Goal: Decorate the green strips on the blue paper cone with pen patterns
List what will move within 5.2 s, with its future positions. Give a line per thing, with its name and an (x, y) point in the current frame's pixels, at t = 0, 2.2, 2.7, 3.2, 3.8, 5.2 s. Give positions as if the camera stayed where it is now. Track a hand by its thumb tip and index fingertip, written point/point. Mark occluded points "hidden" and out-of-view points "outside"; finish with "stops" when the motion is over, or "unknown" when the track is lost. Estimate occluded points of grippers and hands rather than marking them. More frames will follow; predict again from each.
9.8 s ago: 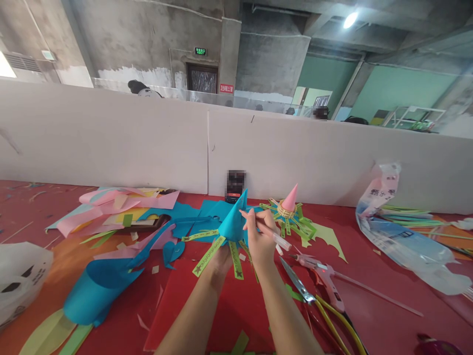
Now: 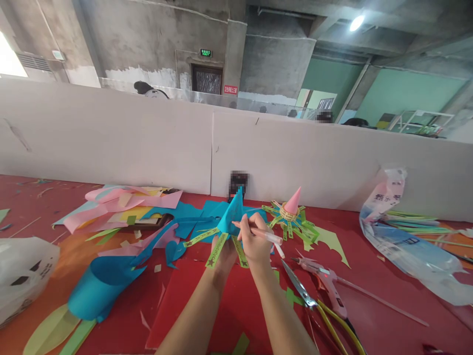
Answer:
blue paper cone with green strips: (232, 216) (250, 225) (252, 224) (251, 222) (256, 225) (227, 276)
white and pink pen: (260, 233) (284, 222) (285, 223) (285, 223) (279, 225) (271, 301)
left hand: (225, 221)/(232, 224) (238, 222)/(245, 218) unknown
right hand: (244, 216)/(247, 232) (270, 204)/(265, 202) (270, 203)/(267, 205) (272, 204)/(270, 206) (262, 207)/(267, 209) (260, 273)/(256, 269)

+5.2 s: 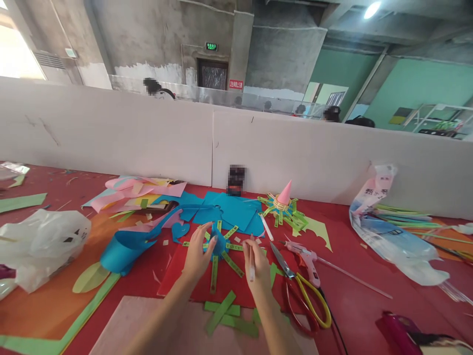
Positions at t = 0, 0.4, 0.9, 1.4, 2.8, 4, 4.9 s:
white and pink pen: (251, 262) (244, 255) (244, 262) (245, 266) (268, 225) stops
blue paper band with red pattern: (171, 212) (171, 212) (171, 212) (172, 214) (225, 221) (227, 222) (229, 234)
left hand: (216, 236)/(215, 225) (217, 238)/(214, 229) (222, 242)/(220, 225) (165, 228)/(170, 231) (208, 244)/(208, 226) (201, 230)/(203, 220) (210, 245)/(208, 255)
right hand: (246, 245)/(243, 243) (249, 250)/(246, 243) (240, 247)/(241, 249) (244, 250)/(241, 246) (249, 240)/(246, 229) (268, 243)/(268, 240) (251, 246)/(249, 245)

